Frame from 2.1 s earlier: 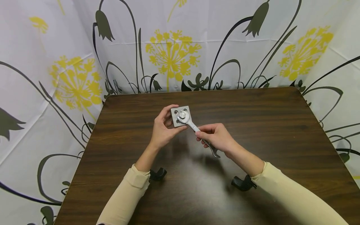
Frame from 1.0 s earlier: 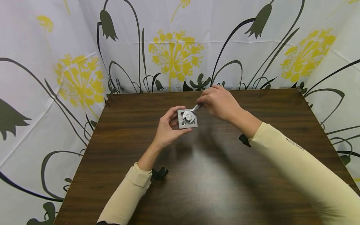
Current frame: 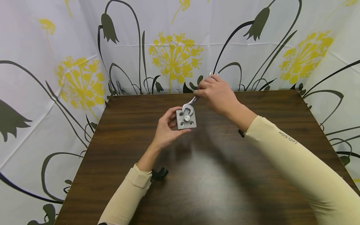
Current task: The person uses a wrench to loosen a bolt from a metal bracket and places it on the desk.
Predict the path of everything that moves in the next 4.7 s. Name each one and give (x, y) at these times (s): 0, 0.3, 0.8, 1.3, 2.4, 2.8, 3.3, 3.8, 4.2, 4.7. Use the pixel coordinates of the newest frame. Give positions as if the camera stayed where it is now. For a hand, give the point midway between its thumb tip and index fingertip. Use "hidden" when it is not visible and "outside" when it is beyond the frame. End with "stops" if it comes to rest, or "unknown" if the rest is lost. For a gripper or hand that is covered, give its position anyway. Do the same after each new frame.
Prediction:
silver open-ended wrench: (198, 96) (213, 101) (229, 134) (229, 143) (228, 143) (228, 146) stops
right hand: (192, 95) (204, 103) (220, 133) (220, 141) (221, 142) (217, 129) (185, 114) (177, 118) stops

